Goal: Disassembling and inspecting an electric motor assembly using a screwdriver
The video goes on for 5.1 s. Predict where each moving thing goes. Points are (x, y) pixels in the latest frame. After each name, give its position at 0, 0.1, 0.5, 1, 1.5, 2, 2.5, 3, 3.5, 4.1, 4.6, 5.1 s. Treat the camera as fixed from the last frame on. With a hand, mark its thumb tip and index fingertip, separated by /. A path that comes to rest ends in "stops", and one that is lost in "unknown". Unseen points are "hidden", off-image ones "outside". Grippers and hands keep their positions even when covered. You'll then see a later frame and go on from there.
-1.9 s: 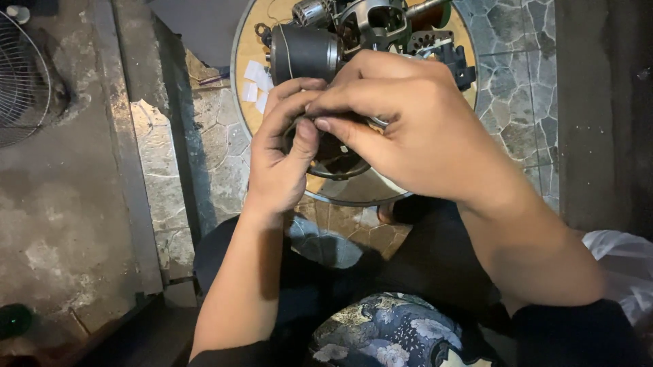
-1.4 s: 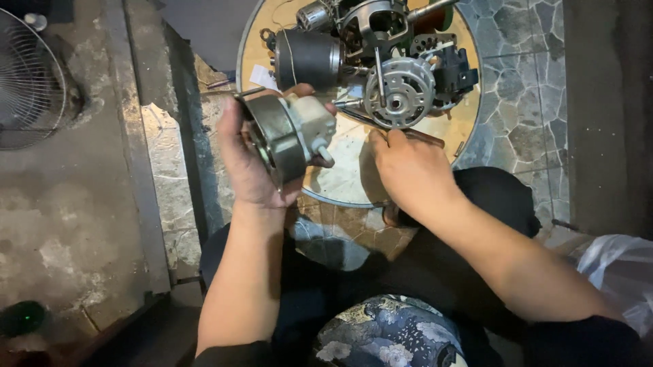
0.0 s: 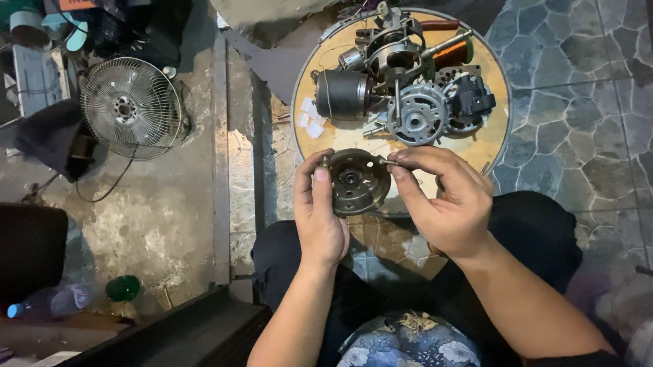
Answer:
motor end housing with white plastic gearbox: (354, 181) (354, 182) (350, 188) (371, 184) (355, 184) (307, 134) (303, 134) (304, 137) (305, 137) (293, 137) (291, 138) (285, 138)
silver slotted motor cover with side pivot rod: (416, 114) (416, 114) (416, 114) (416, 114) (416, 114) (416, 114) (416, 114) (416, 114) (408, 114) (425, 117) (480, 98) (353, 60)
brown-handled screwdriver: (439, 153) (439, 153) (439, 153) (439, 153) (439, 153) (439, 153) (439, 153) (416, 151) (400, 145) (366, 131) stops
small metal screw: (388, 162) (386, 163) (375, 170) hidden hidden hidden hidden hidden hidden hidden hidden hidden
left hand: (322, 173)/(328, 157) (320, 174)/(327, 158) (316, 183)/(322, 165) (331, 189)/(335, 168) (328, 192)/(324, 134) (279, 149)/(273, 105) (278, 143)/(273, 108) (277, 146)/(275, 110) (280, 146)/(278, 110) (267, 148)/(264, 112) (267, 149)/(261, 112) (259, 148)/(253, 114)
right hand: (395, 167)/(402, 158) (393, 167)/(402, 160) (386, 171)/(384, 167) (378, 157)/(367, 139) (341, 147)/(327, 142) (423, 165)/(429, 168) (440, 161)/(452, 154) (430, 163)/(433, 151) (400, 158)/(425, 115) (413, 145)/(425, 113) (463, 129)/(486, 72) (337, 83)/(340, 18)

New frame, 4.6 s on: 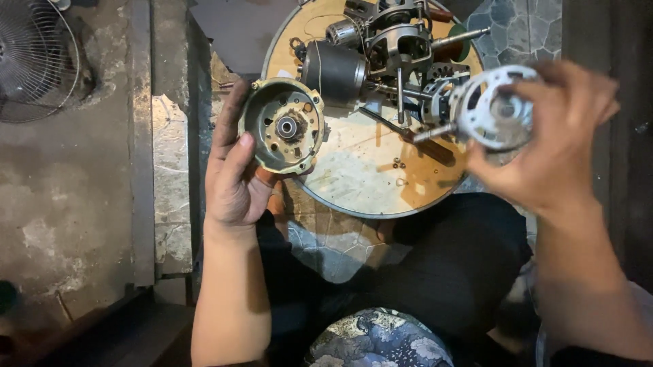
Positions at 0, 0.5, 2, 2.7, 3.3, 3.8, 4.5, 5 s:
motor end housing with white plastic gearbox: (283, 126) (273, 125) (300, 130) (304, 131) (286, 125) (343, 138) (366, 149) (360, 146)
silver slotted motor cover with side pivot rod: (500, 107) (364, 37) (371, 45) stops
brown-handled screwdriver: (410, 137) (410, 137) (410, 137) (391, 132) (408, 147) stops
small metal screw: hidden hidden hidden hidden hidden (430, 151) (421, 142) (390, 176)
left hand: (251, 138)/(242, 87) (240, 137)/(229, 87) (270, 139)/(262, 92) (274, 141)/(267, 94) (258, 141)/(242, 91) (301, 147)/(309, 104) (350, 186)/(335, 117) (347, 181)/(331, 119)
right hand: (473, 137)/(517, 81) (339, 63)/outside (446, 137)/(446, 124) (444, 146)/(433, 141) (424, 145)/(433, 145) (444, 155)/(459, 142) (431, 147)/(444, 135) (393, 184)/(397, 176)

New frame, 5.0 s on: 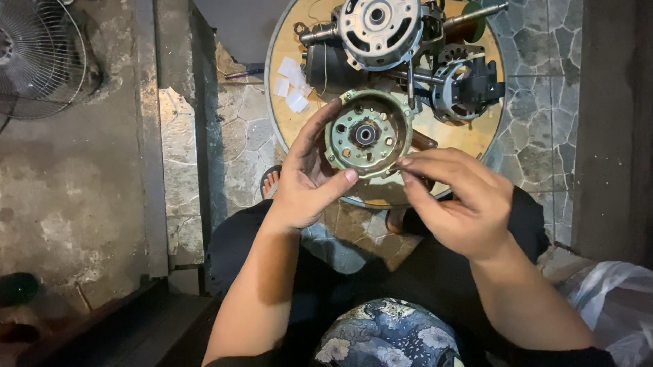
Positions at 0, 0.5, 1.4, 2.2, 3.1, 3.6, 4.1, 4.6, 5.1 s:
motor end housing with white plastic gearbox: (368, 134) (360, 125) (304, 94) (296, 93) (305, 96) (347, 122) (351, 131) (353, 137) (364, 142)
brown-handled screwdriver: (416, 139) (416, 139) (416, 139) (373, 133) (356, 135) stops
small metal screw: hidden hidden hidden hidden hidden (381, 138) (382, 145) (411, 138) (400, 132)
left hand: (354, 171)/(337, 106) (352, 167)/(329, 100) (296, 134)/(255, 80) (291, 134)/(247, 77) (296, 139)/(256, 78) (339, 163)/(312, 99) (339, 168)/(312, 100) (345, 174)/(315, 106) (361, 179)/(334, 106)
right hand: (403, 173)/(407, 165) (397, 175)/(383, 159) (473, 155)/(473, 141) (378, 175)/(381, 162) (464, 159)/(462, 155) (400, 137)/(393, 124) (393, 153)/(389, 143) (421, 146)/(416, 135) (412, 133)/(408, 127)

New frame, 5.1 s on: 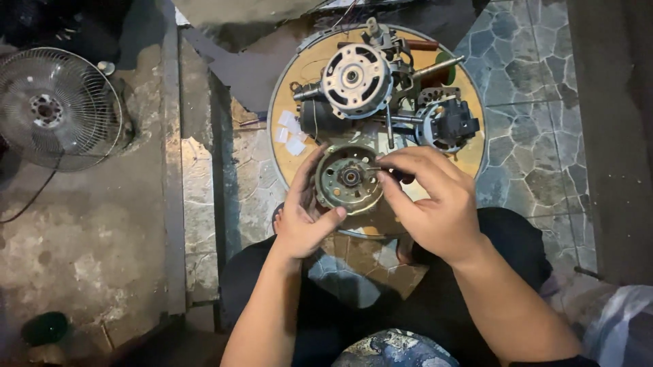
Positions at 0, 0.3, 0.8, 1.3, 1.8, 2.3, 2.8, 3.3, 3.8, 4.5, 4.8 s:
motor end housing with white plastic gearbox: (350, 178) (351, 180) (349, 185) (380, 222) (407, 232) (406, 240) (399, 255) (422, 258) (439, 256) (420, 264) (385, 242)
small metal screw: (371, 169) (362, 172) (371, 190) (413, 240) (450, 238) (456, 245) (458, 267) (467, 263) (507, 247) (475, 239) hidden
left hand: (349, 211)/(322, 149) (352, 212)/(326, 147) (338, 204)/(325, 153) (375, 247)/(360, 194) (407, 261)/(377, 198) (402, 267)/(371, 199) (394, 285)/(361, 213) (418, 292)/(384, 213) (434, 295)/(395, 207) (421, 303)/(379, 218) (383, 275)/(347, 205)
right hand: (383, 170)/(377, 166) (373, 174)/(366, 172) (376, 196)/(372, 190) (418, 244)/(418, 235) (454, 245)/(461, 242) (464, 250)/(473, 249) (462, 268)/(474, 271) (476, 271)/(488, 266) (515, 256)/(530, 245) (481, 253)/(487, 249) (459, 248)/(457, 208)

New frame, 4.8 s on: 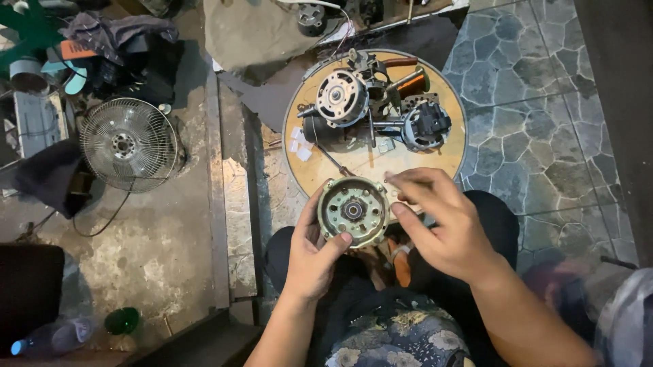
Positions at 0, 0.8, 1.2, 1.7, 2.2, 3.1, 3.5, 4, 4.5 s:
motor end housing with white plastic gearbox: (354, 212) (348, 192) (355, 189) (367, 195) (357, 192) (312, 206) (314, 209) (322, 209) (335, 213)
left hand: (349, 233)/(328, 189) (328, 192)/(323, 167) (331, 179)/(330, 167) (364, 157)/(355, 127) (331, 155)/(341, 128) (285, 186)/(300, 157) (287, 187)/(305, 159) (296, 185)/(322, 158) (311, 187)/(338, 162)
right hand: (398, 208)/(392, 178) (383, 186)/(368, 170) (380, 191)/(363, 172) (366, 196)/(364, 178) (353, 193)/(358, 175) (418, 162)/(417, 151) (391, 182)/(386, 171) (388, 171)/(390, 166) (363, 184)/(355, 178)

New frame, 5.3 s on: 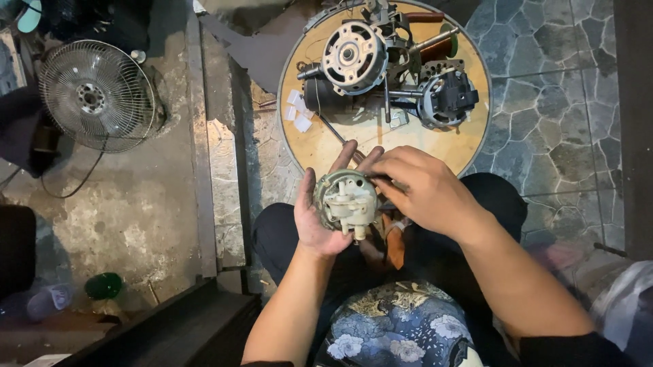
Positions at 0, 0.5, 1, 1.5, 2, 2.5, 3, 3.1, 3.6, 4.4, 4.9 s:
motor end housing with white plastic gearbox: (347, 202) (348, 163) (316, 167) (339, 172) (365, 157) (369, 155) (375, 147) (375, 145) (376, 141) (383, 134) (384, 133)
left hand: (308, 170)/(353, 141) (326, 139)/(352, 115) (291, 148)/(316, 123) (318, 155)/(333, 132) (333, 131)/(336, 116) (340, 157)/(339, 135) (346, 159)/(346, 134) (345, 152)/(344, 130) (402, 184)/(352, 121) (376, 163)/(342, 115) (359, 155)/(349, 131)
right hand: (377, 180)/(367, 170) (374, 147)/(371, 135) (410, 143)/(406, 133) (373, 173)/(371, 151) (364, 177)/(384, 125) (394, 159)/(394, 131) (408, 153)/(406, 133) (405, 153)/(406, 134) (399, 149)/(410, 132) (397, 150)/(411, 134) (389, 147)/(416, 129)

